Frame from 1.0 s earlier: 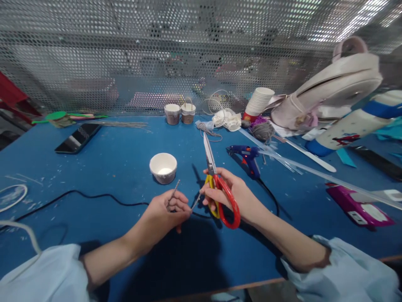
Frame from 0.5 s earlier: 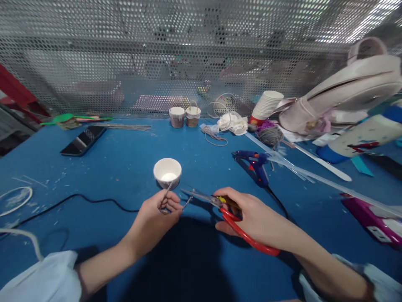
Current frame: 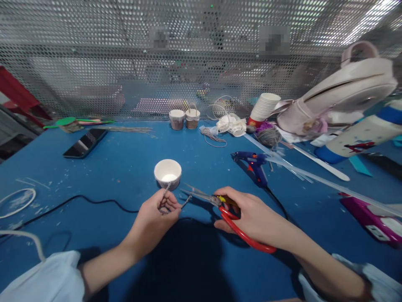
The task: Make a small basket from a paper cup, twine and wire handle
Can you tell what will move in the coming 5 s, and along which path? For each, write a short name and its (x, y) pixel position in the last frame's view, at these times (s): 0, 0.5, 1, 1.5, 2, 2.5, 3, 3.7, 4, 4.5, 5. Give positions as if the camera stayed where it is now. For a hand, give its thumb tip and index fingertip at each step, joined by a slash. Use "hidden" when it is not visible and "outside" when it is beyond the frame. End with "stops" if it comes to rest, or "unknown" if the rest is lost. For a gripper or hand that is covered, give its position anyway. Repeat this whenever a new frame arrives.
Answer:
red and yellow scissors: (222, 206) (223, 206) (230, 202) (228, 205) (227, 209) (229, 192) (223, 211) (219, 219) (220, 221) (215, 222) (229, 189)
twine-wrapped wire handle: (171, 211) (171, 212) (172, 214) (175, 214) (176, 216) (184, 224) (196, 245) (194, 257) (193, 262) (191, 265) (195, 256)
left hand: (180, 208)/(176, 205) (181, 209)/(175, 206) (182, 212)/(176, 206) (188, 213)/(181, 208) (187, 216)/(181, 210) (178, 197)/(188, 207) (189, 210)/(195, 203) (191, 217)/(199, 214) (193, 218)/(200, 219) (192, 219)/(199, 224) (192, 218)/(198, 218)
right hand: (214, 223)/(215, 200) (213, 224)/(216, 205) (221, 214)/(225, 203) (219, 222)/(218, 199) (219, 226)/(221, 206) (220, 200)/(223, 188) (217, 232)/(214, 205) (213, 241)/(213, 217) (210, 242)/(213, 226) (204, 248)/(212, 230) (222, 197)/(221, 183)

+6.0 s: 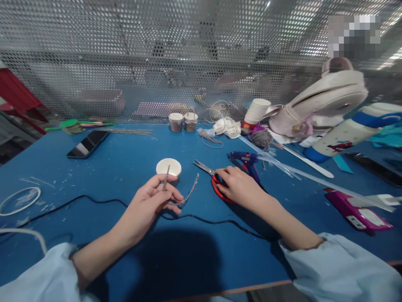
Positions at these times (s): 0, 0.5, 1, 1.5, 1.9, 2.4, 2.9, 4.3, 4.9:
twine-wrapped wire handle: (176, 202) (189, 196) (202, 145) (194, 153) (198, 163) (203, 161) (202, 169) (199, 180) (193, 187)
twine-wrapped paper cup: (169, 171) (169, 171) (178, 175) (193, 181) (200, 187) (200, 187) (201, 187) (198, 197) (194, 197)
left hand: (176, 187)/(176, 180) (183, 187)/(186, 187) (183, 181)/(175, 155) (183, 174)/(188, 168) (190, 179)/(193, 183) (195, 185)/(195, 185) (196, 189)/(194, 192) (194, 181)/(196, 181) (192, 180)/(194, 183)
right hand: (219, 182)/(217, 176) (208, 190)/(197, 188) (211, 160)/(207, 163) (201, 169)/(199, 167) (206, 169)/(202, 170) (207, 170)/(202, 170) (207, 171)/(202, 171) (200, 174)/(193, 176) (210, 184)/(203, 177)

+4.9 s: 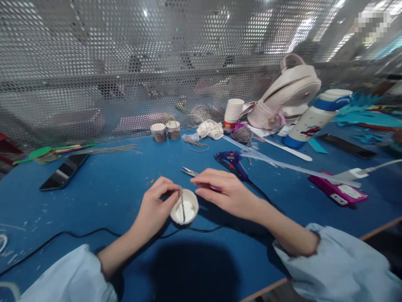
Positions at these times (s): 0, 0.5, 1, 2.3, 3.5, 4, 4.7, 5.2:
twine-wrapped wire handle: (182, 198) (174, 199) (173, 200) (161, 212) (166, 222) (166, 223) stops
blue hot glue gun: (231, 160) (232, 159) (242, 152) (223, 188) stops
left hand: (180, 190)/(182, 194) (182, 190)/(182, 190) (182, 189)/(183, 190) (178, 193)/(179, 194) (178, 204)/(187, 199) stops
right hand: (196, 192)/(189, 186) (227, 165)/(228, 164) (233, 159)/(231, 162) (213, 197)/(217, 212) (213, 199)/(226, 218) (215, 198)/(229, 218) (215, 198)/(239, 222) (216, 198)/(250, 228)

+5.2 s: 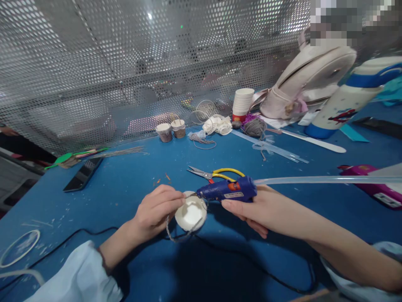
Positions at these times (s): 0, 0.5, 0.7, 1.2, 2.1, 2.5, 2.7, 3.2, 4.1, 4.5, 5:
right hand: (220, 200)/(261, 234) (221, 200)/(261, 233) (220, 200)/(261, 233) (221, 199)/(263, 233) (218, 200)/(250, 224) (219, 199)/(250, 220) (222, 200)/(255, 223) (219, 205)/(258, 236) stops

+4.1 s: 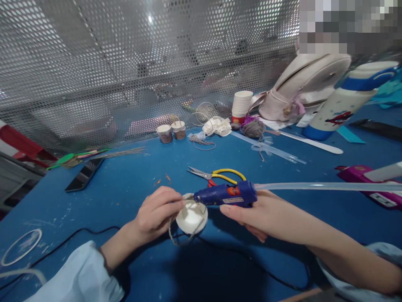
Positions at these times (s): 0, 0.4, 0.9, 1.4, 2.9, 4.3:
twine-wrapped wire handle: (170, 232) (170, 232) (170, 233) (169, 235) (171, 220) (182, 208)
blue hot glue gun: (229, 195) (232, 191) (231, 192) (227, 186) (204, 187) (203, 188)
left hand: (181, 209)/(188, 207) (182, 210)/(188, 207) (183, 211)/(188, 208) (184, 210)/(187, 208) (183, 201)/(175, 205) (179, 197)/(178, 203)
right hand: (218, 204)/(257, 235) (219, 202)/(256, 231) (218, 203)/(257, 234) (211, 197)/(221, 212) (198, 202)/(200, 195) (198, 200)/(201, 197)

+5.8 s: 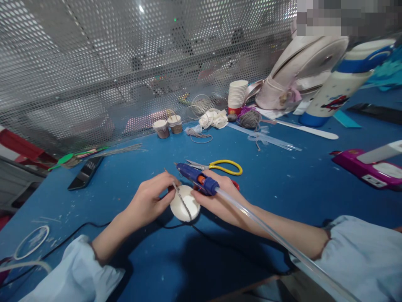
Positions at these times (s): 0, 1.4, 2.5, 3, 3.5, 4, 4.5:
twine-wrapped wire handle: (180, 197) (180, 195) (182, 192) (170, 167) (178, 167) (178, 170) (178, 176)
twine-wrapped paper cup: (185, 204) (185, 204) (185, 202) (180, 192) (183, 192) (186, 195) (190, 196)
blue hot glue gun: (199, 179) (200, 179) (201, 175) (217, 164) (214, 167) (214, 167) (210, 166)
left hand: (176, 187)/(181, 191) (175, 186)/(182, 186) (181, 222)/(187, 186) (190, 202)/(177, 180) (183, 206)/(178, 180) (194, 208)/(179, 187) (199, 217)/(184, 188)
right hand: (195, 191)/(196, 187) (194, 192)/(196, 187) (194, 188)/(197, 186) (202, 173)/(205, 175) (198, 176)/(201, 178) (199, 177)/(201, 180) (198, 177)/(201, 175)

